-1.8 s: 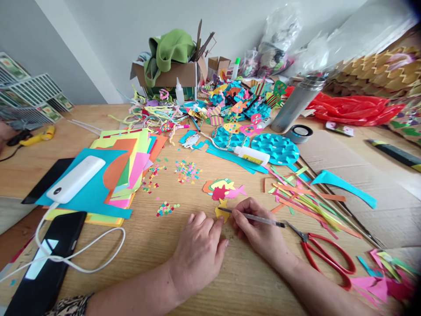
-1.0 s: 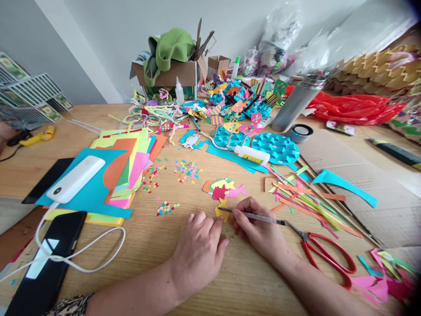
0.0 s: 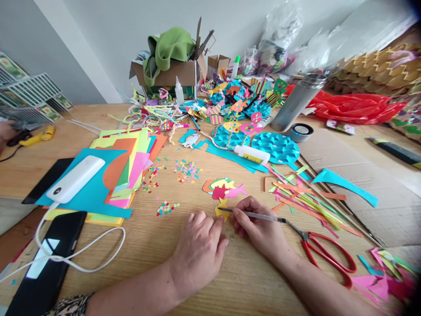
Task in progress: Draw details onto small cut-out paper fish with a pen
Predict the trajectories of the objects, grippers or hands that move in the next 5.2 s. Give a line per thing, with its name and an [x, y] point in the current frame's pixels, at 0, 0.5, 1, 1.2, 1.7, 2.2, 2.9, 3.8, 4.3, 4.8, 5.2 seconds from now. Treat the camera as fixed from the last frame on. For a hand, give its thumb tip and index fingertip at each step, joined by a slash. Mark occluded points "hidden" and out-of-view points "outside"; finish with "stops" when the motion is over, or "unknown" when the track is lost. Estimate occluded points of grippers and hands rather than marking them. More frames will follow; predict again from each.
grey pen with black tip: [252, 215] [252, 214] [252, 215] [252, 215] [252, 215] [251, 215] [251, 215] [263, 208] [264, 201] [261, 199] [260, 200]
right hand: [231, 207]/[237, 216] [231, 207]/[236, 216] [230, 208]/[236, 216] [231, 207]/[237, 215] [231, 208]/[236, 216] [230, 208]/[236, 216] [230, 209]/[236, 216] [243, 205]/[244, 207] [243, 201]/[250, 205] stops

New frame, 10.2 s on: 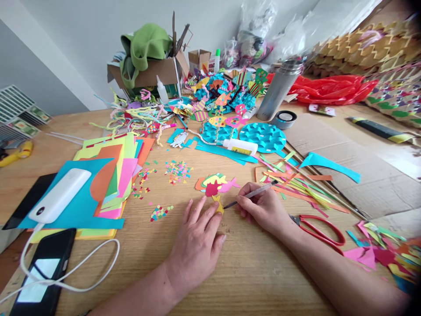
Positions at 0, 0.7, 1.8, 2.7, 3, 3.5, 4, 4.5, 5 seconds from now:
grey pen with black tip: [250, 195] [250, 195] [250, 195] [250, 197] [250, 197] [250, 197] [263, 196] [240, 215] [248, 215]
left hand: [222, 233]/[225, 216] [222, 234]/[225, 216] [222, 234]/[225, 217] [223, 233]/[224, 216] [222, 233]/[225, 216] [223, 233]/[225, 217] [214, 227]/[222, 217] [227, 237]/[229, 226] [223, 235]/[224, 220]
right hand: [235, 201]/[240, 201] [235, 202]/[240, 202] [236, 203]/[241, 202] [235, 204]/[241, 204] [235, 204]/[241, 203] [234, 204]/[241, 204] [243, 192]/[243, 195] [230, 209]/[220, 207] [235, 208]/[226, 210]

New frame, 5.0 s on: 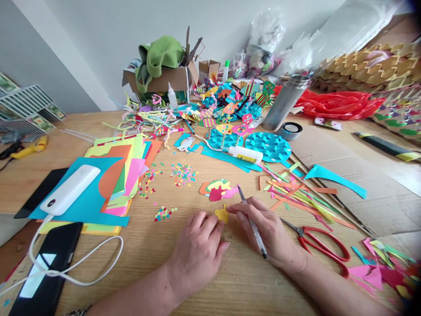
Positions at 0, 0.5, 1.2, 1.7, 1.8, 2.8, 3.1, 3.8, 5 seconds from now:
grey pen with black tip: [252, 222] [263, 213] [254, 215] stops
right hand: [239, 214]/[230, 215] [253, 207]/[235, 195] [235, 211]/[245, 217] stops

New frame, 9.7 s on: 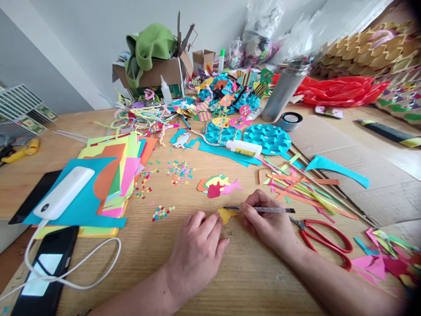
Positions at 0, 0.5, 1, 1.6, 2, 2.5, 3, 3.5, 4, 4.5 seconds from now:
grey pen with black tip: [259, 209] [259, 209] [260, 209] [254, 211] [253, 210] [256, 209] [257, 209] [256, 196] [248, 202] [247, 203]
right hand: [238, 204]/[250, 213] [239, 204]/[250, 213] [239, 205]/[250, 213] [235, 207]/[246, 215] [233, 206]/[245, 214] [236, 204]/[246, 212] [236, 204]/[248, 213] [242, 197]/[244, 201] [234, 208]/[239, 215] [234, 209]/[239, 216]

